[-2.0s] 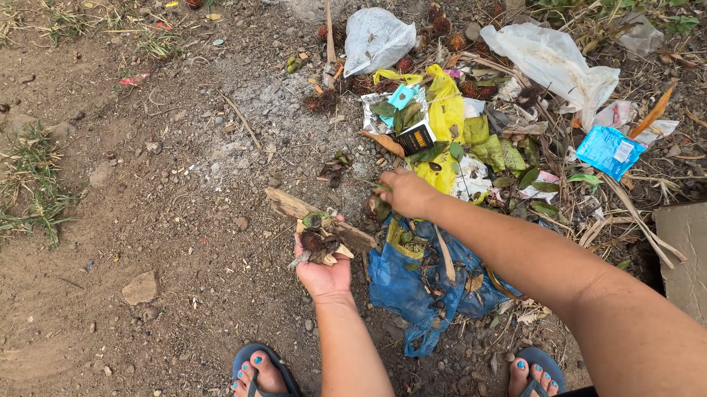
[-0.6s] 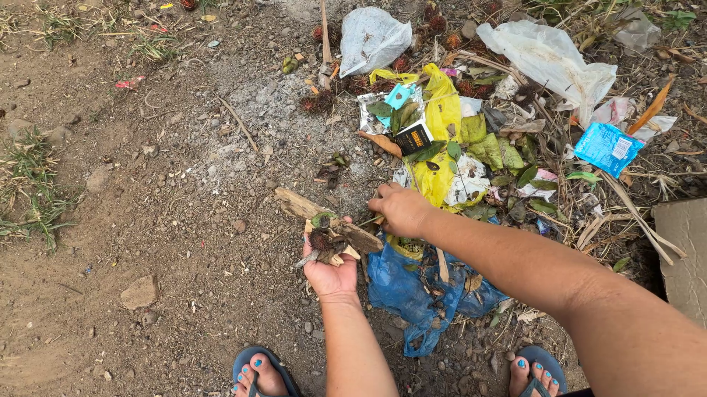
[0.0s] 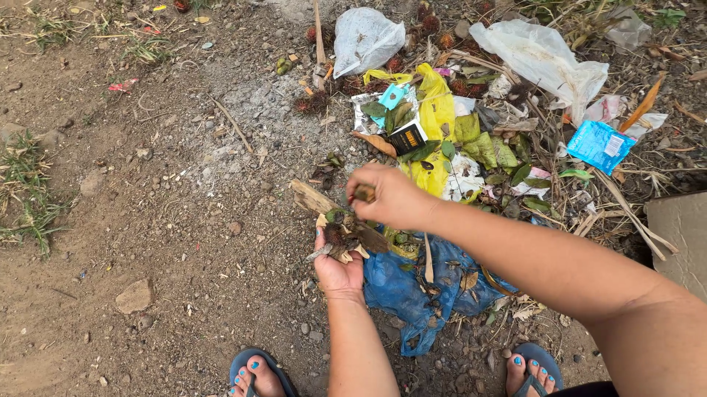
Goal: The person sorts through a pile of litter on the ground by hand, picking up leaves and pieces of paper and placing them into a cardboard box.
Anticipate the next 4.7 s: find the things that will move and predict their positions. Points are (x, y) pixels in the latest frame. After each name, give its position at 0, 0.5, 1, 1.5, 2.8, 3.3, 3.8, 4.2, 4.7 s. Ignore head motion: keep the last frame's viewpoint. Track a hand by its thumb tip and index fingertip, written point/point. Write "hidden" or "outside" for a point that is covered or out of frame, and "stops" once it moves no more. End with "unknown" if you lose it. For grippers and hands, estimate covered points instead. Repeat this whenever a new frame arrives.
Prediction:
flat piece of wood bark: (335, 215) (340, 194) (388, 181) (489, 204) (631, 242) outside outside outside outside
handful of leaves and tan scraps: (340, 237) (354, 240) (398, 235) (487, 268) (643, 298) (691, 306) outside outside outside
left hand: (317, 231)/(329, 215) (330, 224)/(354, 206) (387, 217)/(388, 200) (465, 241)/(477, 231) (610, 263)/(618, 263) (683, 285)/(684, 284) outside outside outside
right hand: (358, 207)/(356, 198) (356, 248)/(347, 226) (394, 269)/(385, 201) (505, 274)/(499, 221) outside outside outside outside outside

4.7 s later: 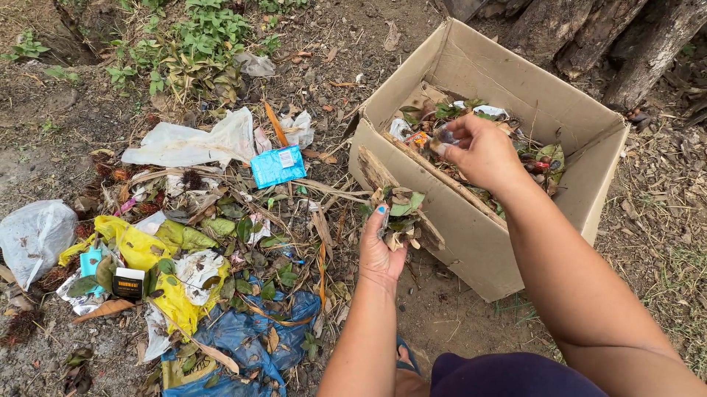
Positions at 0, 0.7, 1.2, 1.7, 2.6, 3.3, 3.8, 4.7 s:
flat piece of wood bark: (398, 196) (398, 198) (394, 196) (380, 185) (394, 197) (397, 193) (407, 201) (408, 202)
left hand: (384, 208)/(395, 196) (387, 207)/(393, 195) (380, 202)/(387, 196) (369, 199)/(381, 191) (367, 199)/(383, 191) (378, 201)/(388, 195) (379, 201)/(392, 191) (376, 201)/(393, 198)
right hand: (446, 148)/(452, 127) (443, 150)/(449, 128) (431, 194)/(427, 185) (412, 230)/(401, 203) (443, 162)/(445, 147) (412, 203)/(396, 181) (426, 172)/(412, 144) (419, 209)/(417, 199)

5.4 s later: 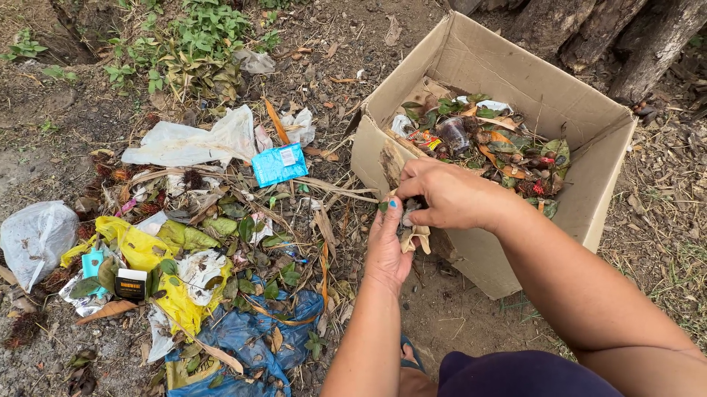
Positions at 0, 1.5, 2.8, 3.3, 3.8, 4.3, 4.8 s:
flat piece of wood bark: (400, 182) (420, 204) (424, 199) (419, 202) (422, 199) (420, 198) (410, 165)
left hand: (391, 200)/(400, 192) (387, 196)/(408, 194) (372, 197)/(403, 188) (364, 199)/(398, 191) stops
right hand: (412, 224)/(395, 201) (417, 204)/(404, 189) (432, 168)/(429, 161) (412, 237)/(388, 218) (447, 138)/(436, 114) (418, 207)/(418, 198) (413, 218)/(390, 214)

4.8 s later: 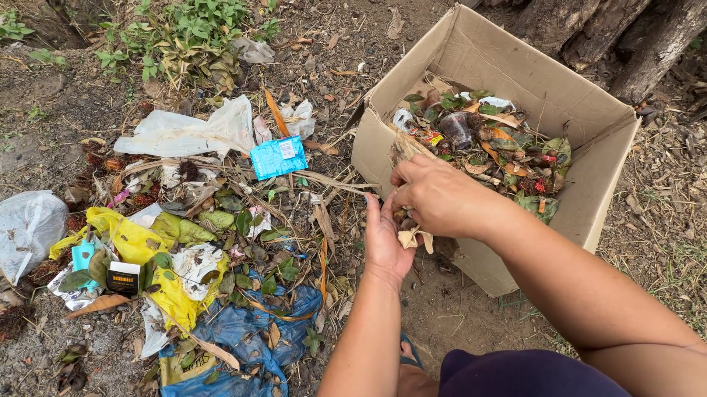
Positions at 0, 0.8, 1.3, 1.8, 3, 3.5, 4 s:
flat piece of wood bark: (411, 160) (426, 200) (429, 206) (428, 206) (418, 201) (494, 77) (498, 117)
handful of leaves and tan scraps: (412, 229) (416, 230) (416, 228) (419, 232) (431, 86) stops
left hand: (365, 194)/(405, 185) (370, 197)/(411, 192) (368, 198)/(410, 188) (370, 199)/(413, 190) (363, 196)/(402, 182) (358, 200)/(391, 181) (350, 205)/(335, 169)
right hand: (415, 213)/(392, 209) (414, 223)/(399, 211) (411, 212)/(408, 202) (415, 212)/(412, 202) (421, 175)/(436, 164) (462, 106)/(505, 54) (379, 180)/(362, 177)

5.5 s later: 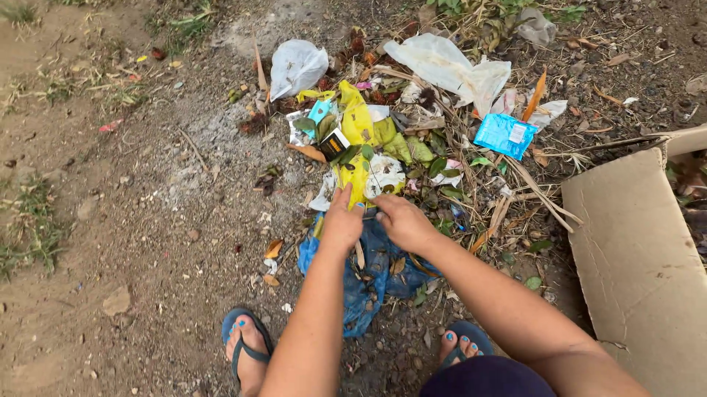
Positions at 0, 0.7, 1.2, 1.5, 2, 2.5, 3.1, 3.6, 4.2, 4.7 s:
bunch of leaves with a thin dry stalk: (359, 254) (359, 254) (359, 254) (333, 235) (303, 224) (288, 228) (291, 226) (306, 213) (335, 223) (338, 223)
left hand: (359, 207)/(347, 184) (334, 262)/(331, 254) (270, 249)/(265, 236) (285, 232)/(282, 224) (308, 227)/(306, 220) (294, 227)/(284, 219) (297, 227)/(296, 220) (319, 219)/(320, 212) (334, 214)/(340, 207) (341, 210)/(347, 204)
right hand: (380, 216)/(374, 199) (372, 271)/(363, 268) (355, 277)/(350, 271) (348, 255)/(333, 240) (325, 253)/(320, 233) (329, 230)/(327, 220) (333, 215)/(336, 209) (314, 223)/(316, 215) (408, 184)/(414, 183) (407, 179)/(425, 180)

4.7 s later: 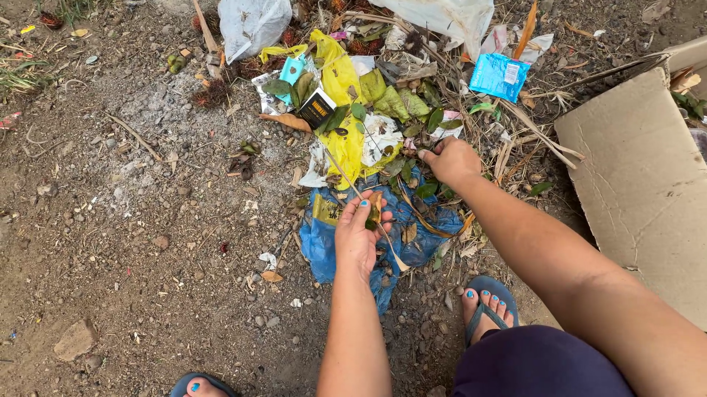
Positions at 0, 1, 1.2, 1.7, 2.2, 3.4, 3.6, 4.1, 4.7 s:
bunch of leaves with a thin dry stalk: (373, 217) (377, 209) (380, 211) (383, 211) (386, 200) (369, 211) (366, 211) (370, 202) (368, 210)
right hand: (424, 156)/(441, 155) (399, 186)/(400, 186) (432, 177)/(431, 172) (431, 186)/(434, 175) (379, 212)/(385, 203) (412, 172)/(404, 166) (414, 166)/(416, 159) (378, 211)/(377, 185) (414, 212)/(423, 210)

